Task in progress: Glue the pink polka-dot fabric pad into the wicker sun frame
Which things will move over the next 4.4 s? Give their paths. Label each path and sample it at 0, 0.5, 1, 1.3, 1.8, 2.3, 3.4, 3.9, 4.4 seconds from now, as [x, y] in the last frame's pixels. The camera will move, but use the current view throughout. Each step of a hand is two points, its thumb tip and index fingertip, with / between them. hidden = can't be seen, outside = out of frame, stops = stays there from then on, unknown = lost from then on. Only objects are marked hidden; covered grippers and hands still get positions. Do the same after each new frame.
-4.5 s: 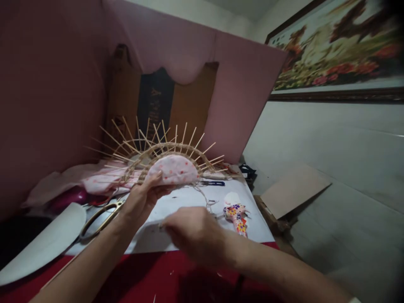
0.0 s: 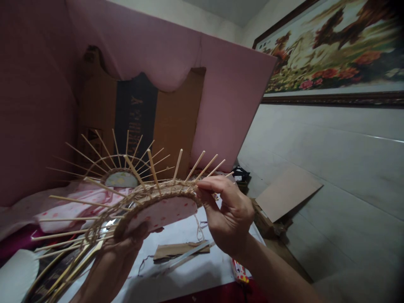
left hand: [145, 223]/[139, 204] [152, 221]/[146, 200] [149, 218]/[143, 198] [150, 218]/[143, 197] [149, 218]/[142, 196] [150, 216]/[146, 197] unknown
right hand: [204, 190]/[199, 187] [193, 189]/[196, 179] [188, 189]/[185, 186] [176, 196]/[171, 195] [172, 197]/[172, 196] [172, 193]/[172, 192] [176, 187]/[174, 193] stops

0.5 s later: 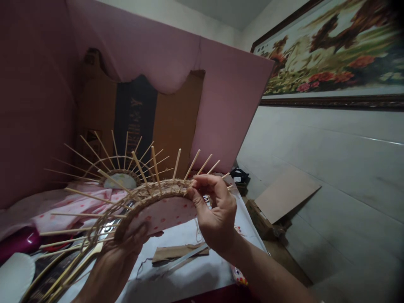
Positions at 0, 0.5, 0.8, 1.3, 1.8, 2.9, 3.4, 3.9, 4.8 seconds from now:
right hand: [193, 191]/[196, 180] [188, 190]/[184, 188] [175, 197]/[171, 196] [172, 198]/[172, 198] [171, 194]/[171, 193] [176, 188]/[173, 194] stops

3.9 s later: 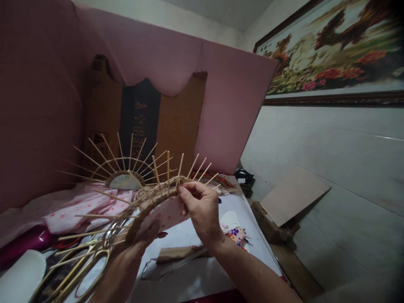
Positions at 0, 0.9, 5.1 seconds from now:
left hand: [157, 226]/[155, 211] [157, 224]/[157, 210] [151, 222]/[144, 206]

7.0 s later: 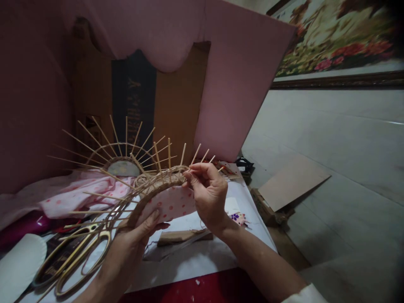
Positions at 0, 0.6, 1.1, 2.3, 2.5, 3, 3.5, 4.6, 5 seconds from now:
right hand: [187, 174]/[189, 171] [183, 176]/[184, 175] [184, 176]/[182, 177] [184, 177]/[185, 175] [184, 177]/[186, 175] [185, 179]/[183, 179] [185, 177]/[184, 178] [188, 180]/[178, 168] [187, 175]/[183, 172]

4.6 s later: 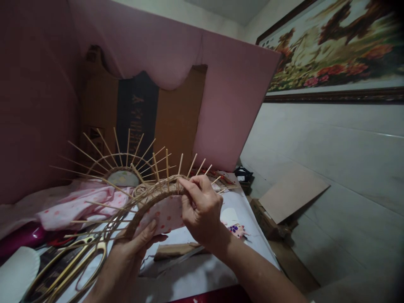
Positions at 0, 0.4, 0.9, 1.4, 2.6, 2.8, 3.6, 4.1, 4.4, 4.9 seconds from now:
wicker sun frame with pink polka-dot pad: [157, 200] [160, 201] [161, 202] [150, 188] [180, 187] [178, 194] [168, 208] [167, 209] [166, 209] [174, 200]
left hand: [158, 219]/[151, 196] [159, 221]/[157, 202] [158, 224]/[155, 208] [144, 210]/[146, 200] [157, 222]/[158, 237] [140, 220]/[137, 208] [130, 210]/[121, 187] [126, 209]/[123, 190] [125, 209]/[121, 191] [125, 208]/[115, 186]
right hand: [187, 191]/[178, 178] [186, 185]/[182, 182] [186, 184]/[184, 180] [188, 186]/[188, 195] [194, 200]/[192, 202] [192, 205]/[190, 209] [185, 214]/[180, 221] [183, 217]/[179, 223] [183, 216]/[180, 225] [189, 211]/[185, 216]

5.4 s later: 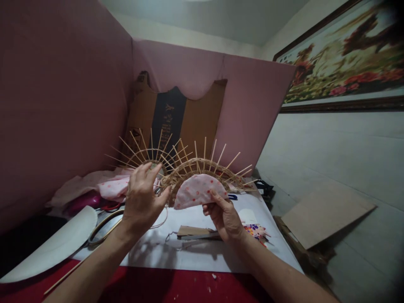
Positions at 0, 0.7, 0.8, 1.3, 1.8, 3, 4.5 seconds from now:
wicker sun frame with pink polka-dot pad: [199, 181] [199, 181] [199, 182] [196, 185] [194, 186] [198, 183] [207, 176]
left hand: [166, 183]/[164, 164] [164, 181]/[164, 170] [165, 182]/[163, 171] [168, 183]/[160, 161] [164, 180]/[160, 162] [157, 176]/[158, 163] [158, 177]/[153, 163]
right hand: [212, 190]/[209, 195] [211, 191]/[208, 196] [212, 191]/[208, 196] [208, 193]/[203, 200] [207, 195]/[203, 202] [211, 192]/[208, 198] [219, 188]/[219, 192]

